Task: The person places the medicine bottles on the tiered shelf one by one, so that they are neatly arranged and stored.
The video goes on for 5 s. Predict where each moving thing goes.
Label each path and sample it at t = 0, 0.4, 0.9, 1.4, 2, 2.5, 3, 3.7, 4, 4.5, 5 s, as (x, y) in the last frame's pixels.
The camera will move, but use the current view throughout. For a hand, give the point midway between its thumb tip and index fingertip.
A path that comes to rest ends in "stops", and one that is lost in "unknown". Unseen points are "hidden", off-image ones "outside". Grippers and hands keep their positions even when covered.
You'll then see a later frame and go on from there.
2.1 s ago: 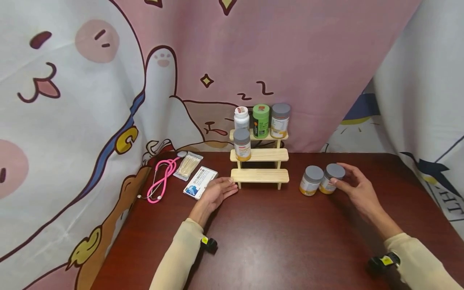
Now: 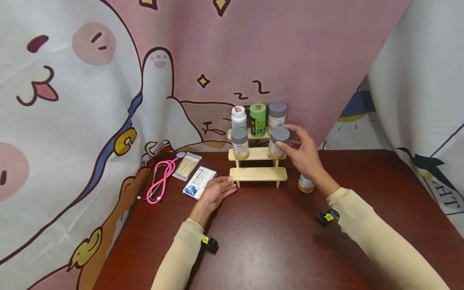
gray-capped medicine bottle with white and orange label: (278, 143) (268, 145) (263, 144) (260, 143) stops
right hand: (285, 135) (275, 136) (268, 135) (266, 134) (266, 135) (277, 142) (297, 157) (312, 168) stops

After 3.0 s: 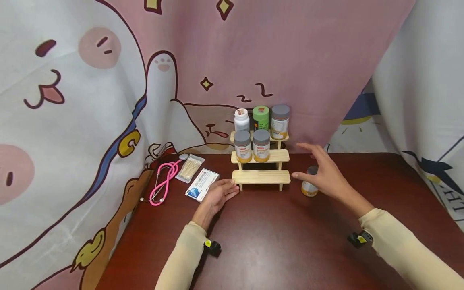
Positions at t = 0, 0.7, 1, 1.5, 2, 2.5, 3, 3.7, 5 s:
gray-capped medicine bottle with white and orange label: (311, 182) (311, 182) (311, 182) (313, 181) (311, 180) (308, 167) (302, 155) (287, 149) (281, 145)
right hand: (301, 160) (315, 171) (317, 172) (319, 174) (317, 174) (315, 162) (308, 150) (294, 141) (291, 136)

